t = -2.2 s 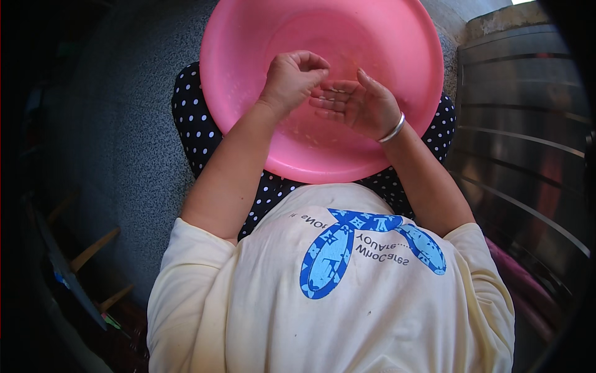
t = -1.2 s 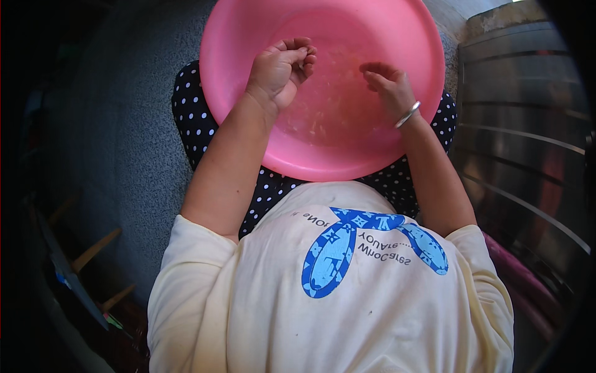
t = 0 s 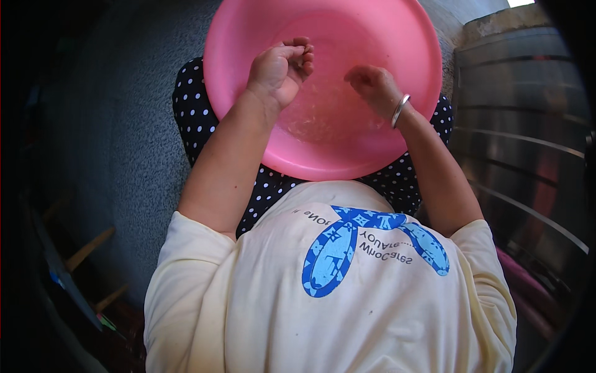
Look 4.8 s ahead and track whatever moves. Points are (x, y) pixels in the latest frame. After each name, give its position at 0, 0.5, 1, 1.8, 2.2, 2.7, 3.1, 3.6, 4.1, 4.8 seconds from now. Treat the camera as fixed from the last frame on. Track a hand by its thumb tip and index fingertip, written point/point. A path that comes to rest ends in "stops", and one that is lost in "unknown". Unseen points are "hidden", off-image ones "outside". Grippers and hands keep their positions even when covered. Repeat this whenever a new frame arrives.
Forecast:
left hand: (299, 49)/(304, 42) (302, 49)/(305, 42) (288, 40)/(296, 41) (286, 38)/(294, 43) (287, 39)/(295, 44) (289, 41)/(297, 44) stops
right hand: (348, 82)/(346, 83) (313, 132)/(315, 119) (342, 73)/(337, 75) (308, 124)/(304, 125) (340, 80)/(338, 75) (299, 132)/(302, 130) (356, 73)/(355, 74) (323, 127)/(327, 122) (330, 105)/(315, 109) (339, 99)/(324, 87)

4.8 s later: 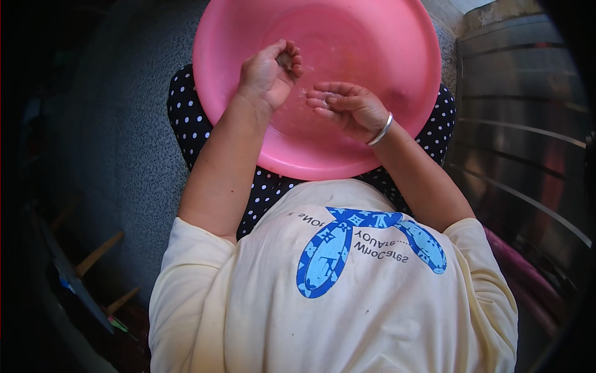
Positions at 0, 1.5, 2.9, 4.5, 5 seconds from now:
handful of small grey shrimp bits: (284, 60) hidden (314, 74) (311, 76) (308, 74)
left hand: (282, 42)/(288, 46) (330, 86)/(332, 87) (322, 81)/(327, 71) (332, 79)/(328, 78) (325, 74)/(324, 75)
right hand: (332, 97)/(317, 86) (376, 61)/(334, 63) (341, 81)/(333, 76) (336, 84)/(335, 83) (344, 80)/(339, 79)

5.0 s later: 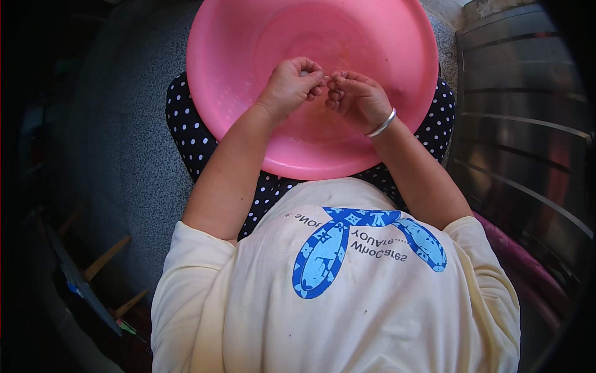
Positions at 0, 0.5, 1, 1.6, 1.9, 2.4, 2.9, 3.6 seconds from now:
handful of small grey shrimp bits: (305, 74) hidden hidden hidden hidden (286, 56) (287, 58) (290, 61)
left hand: (323, 73)/(322, 74) (321, 72)/(322, 73) (330, 90)/(330, 84) (331, 85)/(332, 81) (325, 70)/(326, 71) (284, 42)/(287, 40) (287, 42)/(289, 41) (288, 45)/(292, 43)
right hand: (341, 79)/(337, 77) (349, 73)/(339, 74) (390, 56)/(341, 50) (380, 58)/(332, 53) (365, 49)/(334, 46) (346, 91)/(344, 76) (333, 119)/(319, 110) (342, 92)/(322, 90)

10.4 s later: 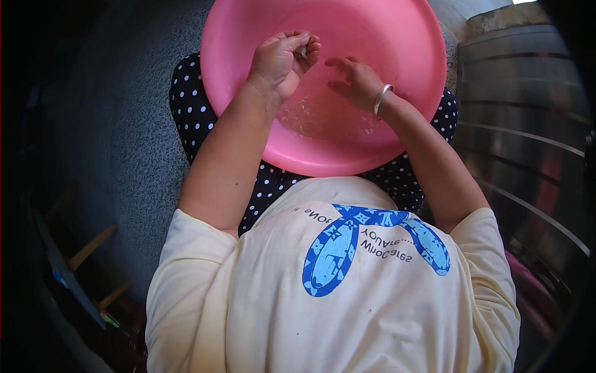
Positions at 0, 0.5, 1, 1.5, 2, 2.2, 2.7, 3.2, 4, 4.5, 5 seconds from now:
right hand: (331, 82)/(330, 70) (289, 121)/(290, 111) (360, 71)/(355, 64) (316, 113)/(314, 99) (329, 87)/(326, 87) (339, 63)/(338, 50) (303, 117)/(297, 107) (357, 59)/(356, 53) (312, 124)/(311, 122) (352, 82)/(355, 75) (309, 123)/(310, 125)

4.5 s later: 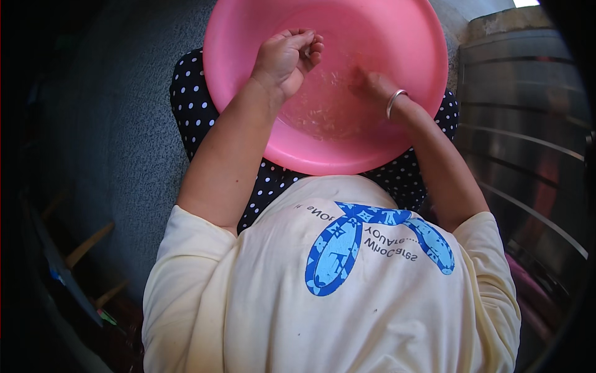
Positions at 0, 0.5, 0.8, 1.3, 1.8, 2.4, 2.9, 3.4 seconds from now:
right hand: (351, 82)/(355, 75) (309, 123)/(310, 124) (336, 64)/(333, 57) (306, 121)/(301, 113) (355, 63)/(352, 58) (318, 117)/(315, 110) (326, 67)/(324, 63) (312, 122)/(308, 115)

